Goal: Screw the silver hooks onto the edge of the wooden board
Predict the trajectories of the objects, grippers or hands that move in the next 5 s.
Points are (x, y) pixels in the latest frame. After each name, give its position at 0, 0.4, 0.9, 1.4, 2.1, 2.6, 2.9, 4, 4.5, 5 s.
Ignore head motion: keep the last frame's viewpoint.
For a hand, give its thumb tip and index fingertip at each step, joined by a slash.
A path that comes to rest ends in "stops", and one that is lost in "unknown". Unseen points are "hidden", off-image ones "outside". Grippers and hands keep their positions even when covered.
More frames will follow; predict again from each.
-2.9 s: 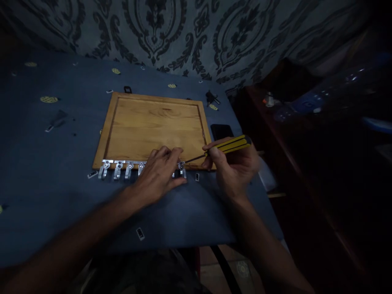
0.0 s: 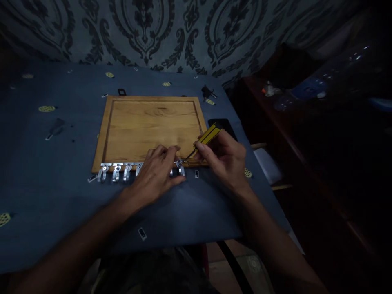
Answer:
left hand: (181, 177)/(182, 152) (181, 176)/(182, 152) (181, 177)/(182, 150) (182, 179)/(182, 147) (183, 177)/(183, 146) (183, 176)/(185, 146) (182, 177)/(186, 143) (183, 176)/(183, 139) stops
right hand: (191, 146)/(200, 146) (199, 142)/(205, 146) (189, 147)/(199, 151) (191, 146)/(199, 151) (192, 146)/(200, 151) (191, 146)/(200, 151) (191, 147)/(200, 150) (192, 146)/(202, 149) (186, 149)/(201, 151) (187, 151)/(197, 149)

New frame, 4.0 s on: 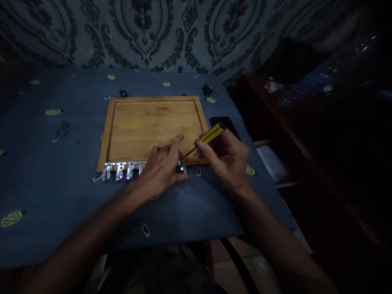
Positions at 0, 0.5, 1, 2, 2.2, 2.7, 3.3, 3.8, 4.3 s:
yellow and black screwdriver: (207, 138) (203, 143) (203, 142) (207, 143) (206, 144) (205, 146) (216, 140) (207, 142) (203, 145)
right hand: (193, 144)/(203, 146) (187, 147)/(202, 149) (187, 149)/(198, 147) (192, 146)/(202, 146) (189, 150)/(200, 145) (189, 153)/(200, 146) (202, 139)/(214, 146) (191, 145)/(203, 145) (188, 151)/(198, 149)

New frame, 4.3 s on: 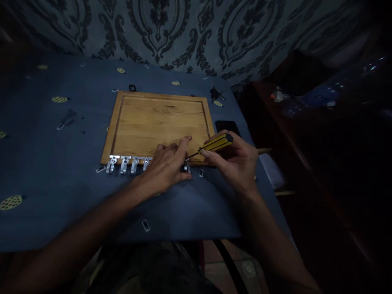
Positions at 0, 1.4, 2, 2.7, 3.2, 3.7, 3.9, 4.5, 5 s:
yellow and black screwdriver: (213, 145) (218, 145) (214, 144) (211, 145) (236, 141) (216, 143) (213, 145) (217, 149) (217, 149)
right hand: (197, 150)/(207, 149) (199, 145)/(209, 147) (201, 150)/(199, 141) (196, 153)/(196, 145) (216, 140)/(218, 141) (202, 145)/(206, 148) (198, 147)/(204, 151) (195, 154)/(204, 152) (200, 153)/(210, 149)

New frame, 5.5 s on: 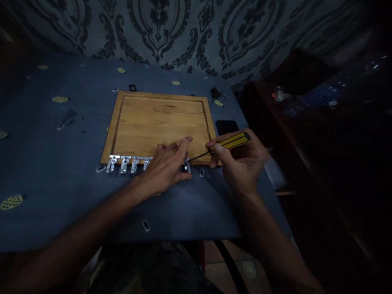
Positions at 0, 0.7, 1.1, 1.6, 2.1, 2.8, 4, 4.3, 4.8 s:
yellow and black screwdriver: (225, 145) (217, 155) (217, 156) (215, 148) (214, 150) (219, 144) (241, 144) (225, 146) (218, 146)
right hand: (212, 142)/(223, 148) (198, 158)/(204, 153) (198, 159)/(200, 154) (200, 154)/(211, 150) (199, 153)/(215, 154) (205, 145)/(216, 146) (227, 139)/(235, 149) (210, 143)/(220, 150) (204, 145)/(214, 151)

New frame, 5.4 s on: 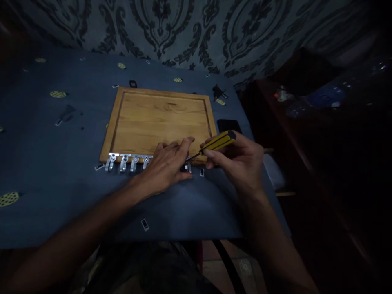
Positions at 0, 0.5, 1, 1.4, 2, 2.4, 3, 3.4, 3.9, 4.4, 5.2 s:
yellow and black screwdriver: (215, 144) (233, 140) (217, 141) (217, 143) (254, 142) (230, 144) (220, 145) (216, 145) (217, 146) (224, 144) (214, 148)
right hand: (199, 150)/(209, 146) (216, 138)/(229, 145) (201, 144)/(214, 150) (203, 146)/(201, 134) (230, 139)/(230, 139) (216, 142)/(216, 141) (206, 144)/(209, 143) (199, 147)/(205, 147) (202, 146)/(205, 146) (209, 143)/(211, 143) (194, 154)/(204, 157)

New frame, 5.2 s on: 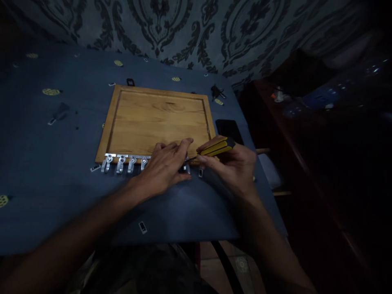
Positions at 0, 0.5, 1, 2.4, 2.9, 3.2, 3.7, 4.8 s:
yellow and black screwdriver: (213, 149) (223, 145) (215, 146) (216, 149) (226, 149) (222, 149) (217, 152) (223, 149)
right hand: (193, 155)/(202, 158) (206, 144)/(214, 150) (197, 148)/(205, 152) (199, 152)/(204, 149) (217, 145)/(219, 148) (208, 146)/(213, 149) (202, 153)/(205, 147) (207, 147)/(217, 156)

